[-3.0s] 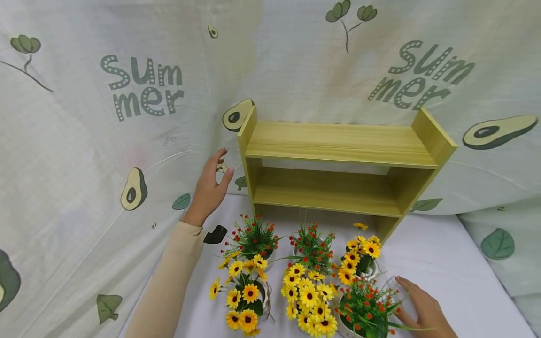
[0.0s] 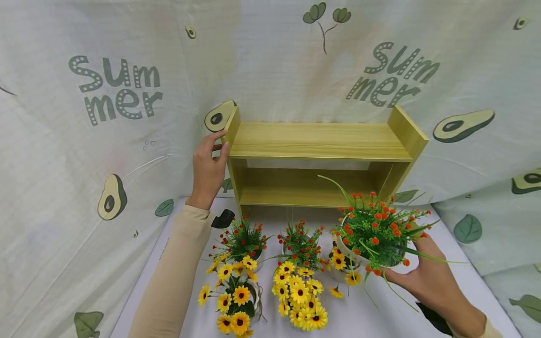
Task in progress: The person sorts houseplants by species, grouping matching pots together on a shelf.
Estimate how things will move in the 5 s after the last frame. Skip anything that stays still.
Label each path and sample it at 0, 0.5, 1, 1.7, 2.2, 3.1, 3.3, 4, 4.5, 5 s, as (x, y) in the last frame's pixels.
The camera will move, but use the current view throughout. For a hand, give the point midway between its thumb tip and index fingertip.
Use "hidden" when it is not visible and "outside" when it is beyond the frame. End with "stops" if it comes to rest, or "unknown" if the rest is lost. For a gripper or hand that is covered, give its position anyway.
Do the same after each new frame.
red-flowered plant in cream 'Life' pot: (374, 239) (377, 185) (383, 130) (384, 111) stops
sparse sunflowers in white ribbed pot: (343, 262) (343, 262) (343, 262) (343, 262) (343, 262) (343, 262) (343, 262) (343, 262) (343, 262) (349, 252)
right hand: (394, 252) (395, 199) (394, 142) (396, 119) (399, 119) (410, 197) (399, 227) (370, 273) (357, 269) (351, 261)

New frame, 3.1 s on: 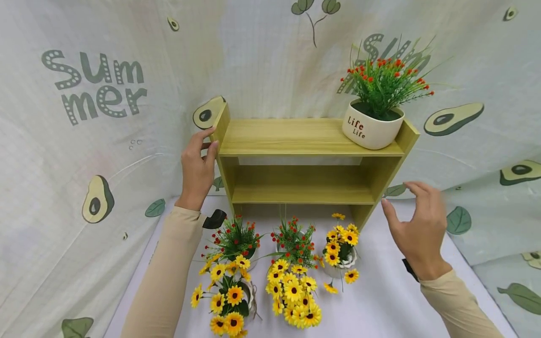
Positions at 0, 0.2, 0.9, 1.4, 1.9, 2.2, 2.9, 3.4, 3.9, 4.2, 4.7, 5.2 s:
sparse sunflowers in white ribbed pot: (341, 252) (341, 252) (341, 252) (341, 252) (342, 250) (341, 250) (354, 242) (358, 212) (349, 186) (345, 181) (341, 178) (342, 177)
right hand: (401, 192) (391, 222) (363, 268) (351, 264) (345, 257) (346, 257) (356, 247) (361, 218) (356, 191) (350, 185) (349, 183) (348, 178)

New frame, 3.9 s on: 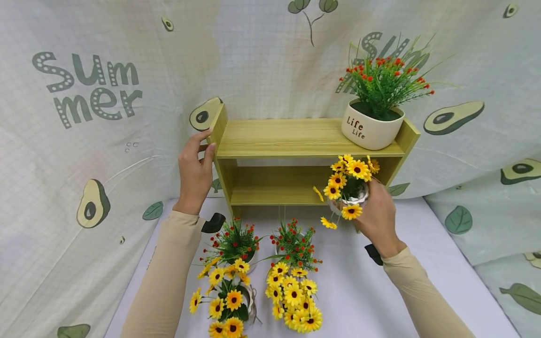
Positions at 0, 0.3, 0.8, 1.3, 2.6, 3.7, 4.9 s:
sparse sunflowers in white ribbed pot: (349, 188) (345, 183) (341, 180) stops
dense yellow sunflowers in white ribbed pot: (292, 297) (292, 297) (292, 297) (292, 297) (292, 297) (292, 301) (304, 217)
right hand: (356, 192) (350, 186) (349, 184) (348, 179) (311, 295) (298, 308) (312, 223)

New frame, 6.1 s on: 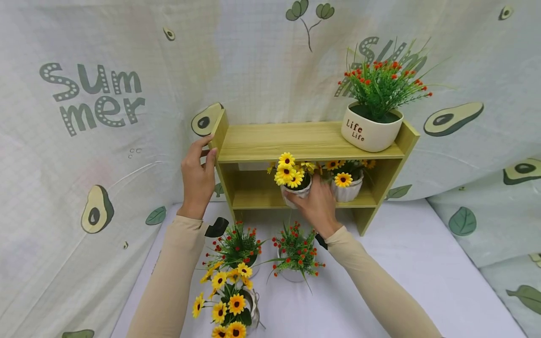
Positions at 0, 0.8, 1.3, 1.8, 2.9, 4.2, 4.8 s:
red-flowered plant in tall white pot: (295, 254) (295, 254) (295, 254) (295, 254) (295, 255) (299, 260) (314, 260)
right hand: (300, 183) (301, 182) (314, 214) (329, 247) (301, 262) (305, 264) (320, 256)

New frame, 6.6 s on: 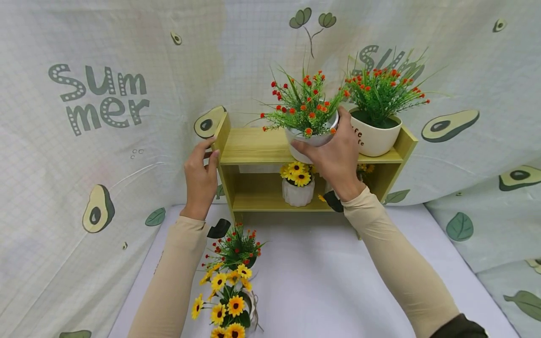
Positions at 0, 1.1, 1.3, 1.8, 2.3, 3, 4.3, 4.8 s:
sunflowers in white pot with twine: (230, 305) (230, 305) (230, 305) (230, 305) (230, 305) (230, 305) (232, 308) (254, 304)
right hand: (315, 120) (321, 114) (324, 126) (321, 195) (281, 264) (252, 312) (230, 319) (254, 316)

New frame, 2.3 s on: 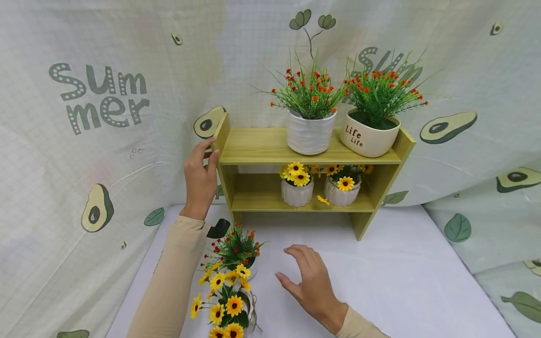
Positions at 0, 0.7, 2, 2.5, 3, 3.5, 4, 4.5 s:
sunflowers in white pot with twine: (229, 305) (229, 305) (230, 308) (252, 304) (271, 266) (264, 210) (252, 193) (251, 186)
right hand: (280, 264) (250, 312) (228, 319) (253, 316) (273, 271) (266, 218) (255, 202) (251, 190)

